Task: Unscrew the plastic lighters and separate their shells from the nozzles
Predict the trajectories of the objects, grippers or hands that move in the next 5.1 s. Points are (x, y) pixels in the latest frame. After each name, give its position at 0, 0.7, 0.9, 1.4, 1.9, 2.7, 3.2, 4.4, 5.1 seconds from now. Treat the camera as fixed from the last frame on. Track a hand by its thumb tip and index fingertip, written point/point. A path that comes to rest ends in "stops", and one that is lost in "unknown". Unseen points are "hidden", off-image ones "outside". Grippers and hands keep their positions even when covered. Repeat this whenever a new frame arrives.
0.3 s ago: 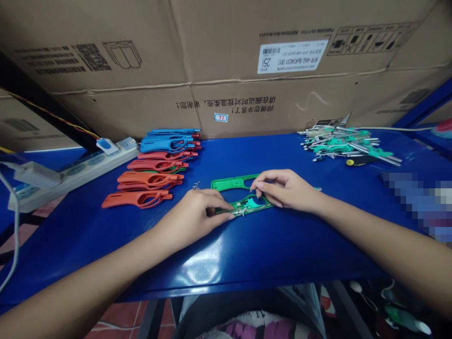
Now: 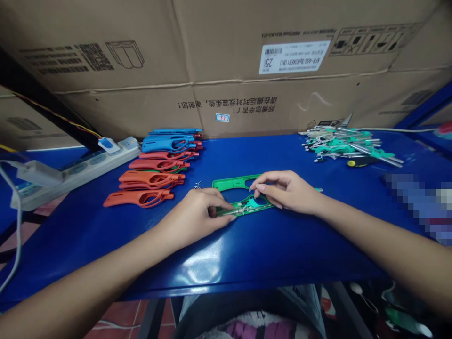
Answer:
green lighter shell half: (234, 183) (234, 183) (234, 183) (234, 183) (234, 183) (234, 183) (234, 183) (241, 181) (244, 180)
left hand: (234, 217)/(239, 212) (235, 213)/(236, 214) (234, 213)/(237, 213) (237, 223)/(246, 212) (239, 226)/(256, 212) (239, 227)/(255, 211) (240, 226)/(254, 213) (231, 214)/(233, 210) (233, 205)/(235, 192)
right hand: (254, 188)/(249, 192) (259, 218)/(241, 216) (260, 215)/(242, 213) (263, 208)/(255, 207) (265, 207)/(255, 207) (267, 209)/(256, 207) (266, 207)/(256, 206) (266, 188)/(264, 187) (263, 174)/(262, 171)

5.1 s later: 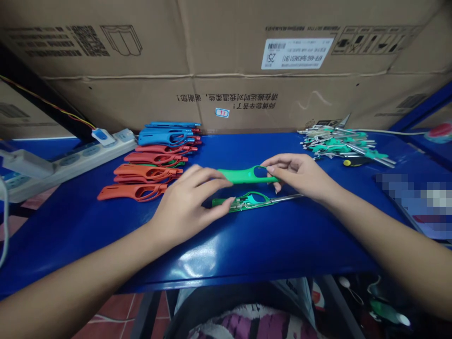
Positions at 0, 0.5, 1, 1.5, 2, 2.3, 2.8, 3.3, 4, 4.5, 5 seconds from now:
green lighter body with metal nozzle: (247, 202) (247, 206) (246, 204) (246, 204) (246, 203) (244, 201) (243, 192) (243, 189) (239, 186) (242, 195) (236, 180)
green lighter shell half: (244, 175) (243, 196) (244, 201) (243, 201) (244, 201) (243, 199) (242, 191) (242, 188) (236, 186) (240, 193) (233, 180)
left hand: (232, 200)/(234, 188) (233, 207)/(237, 195) (233, 213)/(237, 200) (233, 211)/(237, 199) (233, 214)/(236, 201) (233, 211)/(236, 199) (236, 202)/(238, 194) (230, 182)/(234, 183) (236, 197)/(238, 189) (237, 206)/(241, 191) (229, 192)/(231, 182)
right hand: (263, 170)/(261, 168) (260, 204)/(250, 188) (259, 209)/(250, 195) (259, 208)/(251, 194) (258, 210)/(250, 195) (258, 205)/(252, 195) (261, 194)/(257, 190) (260, 199)/(249, 184) (263, 189)/(256, 182) (259, 192)/(256, 188) (285, 163)/(283, 163)

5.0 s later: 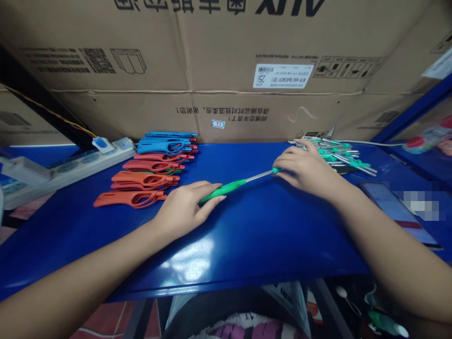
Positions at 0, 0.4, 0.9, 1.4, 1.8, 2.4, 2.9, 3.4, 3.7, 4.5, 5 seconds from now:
green lighter body with metal nozzle: (230, 187) (233, 200) (233, 205) (233, 212) (236, 205) (241, 201) (244, 202) (245, 205) (244, 206) (244, 210) (247, 209)
green lighter shell half: (227, 187) (232, 199) (231, 203) (231, 211) (234, 204) (239, 201) (241, 202) (243, 204) (242, 205) (243, 209) (246, 208)
black and yellow screwdriver: (340, 170) (340, 170) (340, 170) (340, 170) (340, 170) (340, 170) (338, 166) (337, 163) (309, 139) (214, 173) (215, 167)
left hand: (223, 199)/(225, 189) (229, 210)/(232, 202) (233, 209)/(229, 225) (232, 219)/(229, 225) (233, 217)/(236, 203) (224, 212)/(226, 202) (222, 211)/(225, 200) (224, 214)/(228, 206) (223, 216)/(227, 207) (227, 221)/(234, 206) (227, 221)/(235, 206)
right hand: (276, 172)/(275, 171) (251, 196)/(248, 192) (252, 203)/(248, 200) (251, 209)/(247, 207) (253, 204)/(251, 202) (265, 196)/(268, 194) (293, 180)/(295, 173) (338, 172)/(332, 170) (309, 145)/(311, 138) (218, 174)/(221, 171) (221, 167)/(227, 159)

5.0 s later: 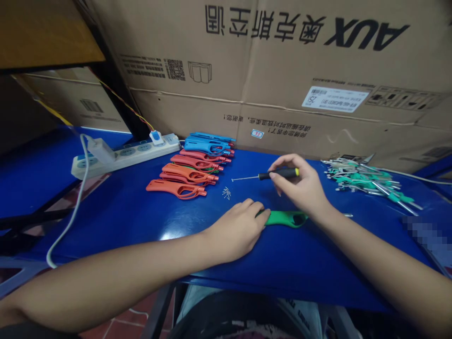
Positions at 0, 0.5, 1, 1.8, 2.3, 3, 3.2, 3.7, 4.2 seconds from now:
black and yellow screwdriver: (277, 174) (315, 175) (307, 183) (320, 181) (324, 189) (329, 181) (326, 185) (326, 191) (325, 189)
small metal screw: (233, 181) (275, 198) (271, 210) (274, 212) (276, 222) hidden hidden hidden hidden
left hand: (264, 226)/(271, 213) (272, 219)/(275, 206) (271, 215)/(271, 212) (271, 217)/(267, 218) (270, 227)/(266, 230) (271, 228)/(272, 209) (269, 228)/(273, 210) (266, 227)/(270, 215) (267, 227)/(268, 217)
right hand: (270, 175)/(275, 168) (321, 158)/(319, 165) (306, 166)/(306, 173) (311, 169)/(317, 163) (298, 197)/(304, 163) (300, 194)/(320, 154) (297, 196)/(315, 158) (289, 209)/(304, 167) (289, 206)/(309, 165)

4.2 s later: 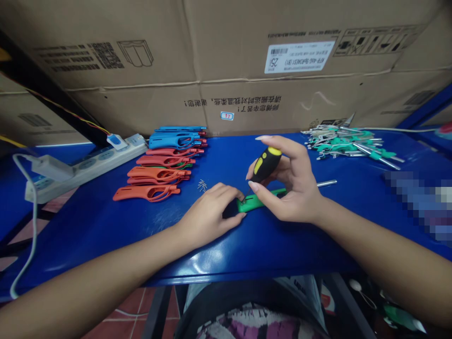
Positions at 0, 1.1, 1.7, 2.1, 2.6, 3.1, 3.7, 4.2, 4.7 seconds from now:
black and yellow screwdriver: (264, 167) (245, 167) (252, 167) (253, 166) (250, 170) (262, 172) (265, 173) (257, 168) (253, 168)
right hand: (252, 190)/(259, 141) (245, 177)/(230, 140) (257, 170)/(238, 141) (256, 167)/(240, 135) (255, 171)/(235, 145) (253, 173)/(242, 148) (257, 175)/(247, 149) (263, 161)/(246, 143) (255, 169)/(236, 144)

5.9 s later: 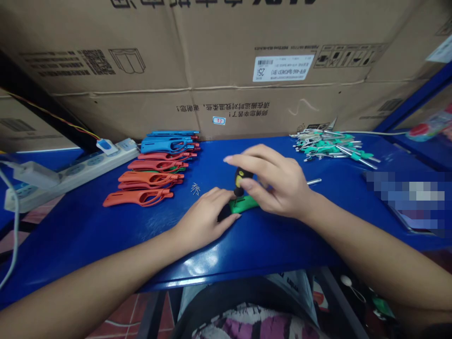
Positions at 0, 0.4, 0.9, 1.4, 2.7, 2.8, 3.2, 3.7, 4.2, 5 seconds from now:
green lighter body with metal nozzle: (249, 202) (252, 202) (252, 201) (248, 202) (249, 203) (250, 202) (249, 202) (247, 203) (249, 184) (234, 142)
green lighter shell half: (248, 202) (251, 202) (252, 201) (247, 202) (248, 203) (249, 202) (248, 202) (247, 203) (247, 184) (233, 142)
black and yellow screwdriver: (241, 180) (240, 176) (246, 177) (241, 185) (236, 181) (232, 179) (233, 180) (235, 177) (308, 140) (306, 144)
left hand: (239, 214)/(240, 204) (239, 215)/(239, 204) (239, 215)/(240, 203) (239, 214)/(239, 205) (239, 214)/(240, 205) (239, 214)/(238, 207) (239, 214)/(238, 206) (240, 214)/(240, 204) (225, 190)/(235, 177) (212, 149)/(217, 144)
right hand: (239, 184)/(224, 163) (245, 175)/(222, 160) (240, 180)/(228, 157) (244, 187)/(224, 167) (237, 181)/(221, 164) (240, 177)/(215, 164) (241, 175)/(216, 164) (234, 179)/(222, 163) (289, 137)/(292, 128) (302, 145)/(296, 143)

